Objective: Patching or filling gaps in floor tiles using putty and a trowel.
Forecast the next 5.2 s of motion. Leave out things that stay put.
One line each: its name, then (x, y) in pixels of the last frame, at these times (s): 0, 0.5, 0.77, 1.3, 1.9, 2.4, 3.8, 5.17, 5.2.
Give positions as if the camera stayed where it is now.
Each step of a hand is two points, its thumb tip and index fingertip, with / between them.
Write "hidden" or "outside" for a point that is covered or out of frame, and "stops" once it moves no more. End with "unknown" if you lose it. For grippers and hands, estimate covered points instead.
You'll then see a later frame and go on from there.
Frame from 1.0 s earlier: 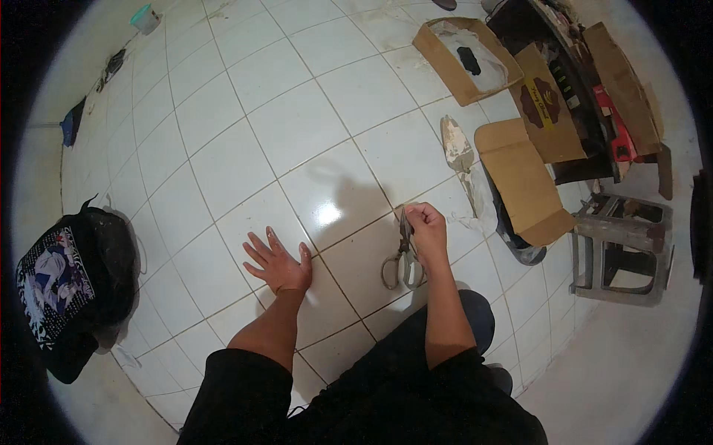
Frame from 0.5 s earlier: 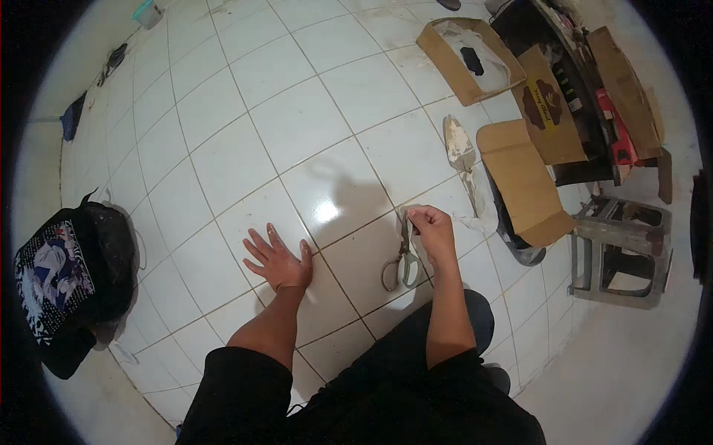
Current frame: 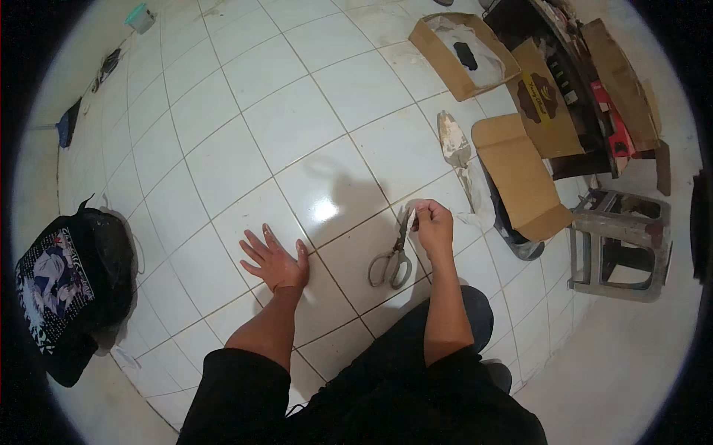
grey-handled scissors: (398, 250) (394, 255) (381, 249) (373, 246) (379, 240) (405, 219) (395, 189) (404, 193) (412, 191)
right hand: (418, 204)/(411, 208) (403, 210)/(400, 215) (408, 207)/(401, 213) (408, 208)/(400, 211) (420, 204)/(419, 203) (452, 198)/(453, 199) (396, 215)/(416, 194) (395, 205)/(401, 194) (400, 203)/(409, 191)

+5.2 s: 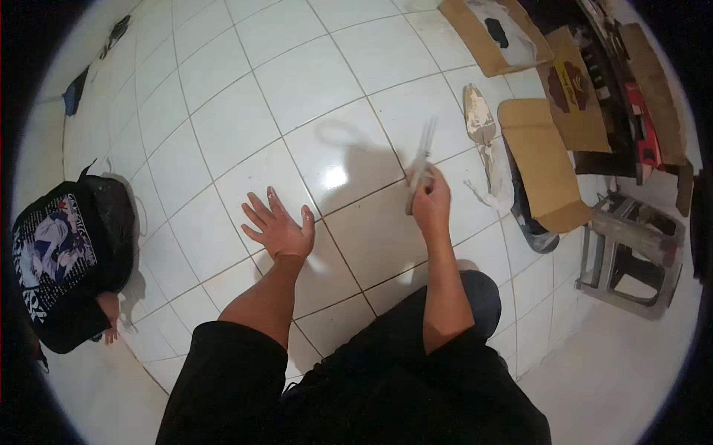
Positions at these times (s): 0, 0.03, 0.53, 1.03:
grey-handled scissors: (420, 165) (429, 163) (229, 175) (229, 175)
right hand: (409, 176)/(417, 165) (415, 174)/(426, 163) (350, 222)/(347, 194) (359, 207)/(359, 186)

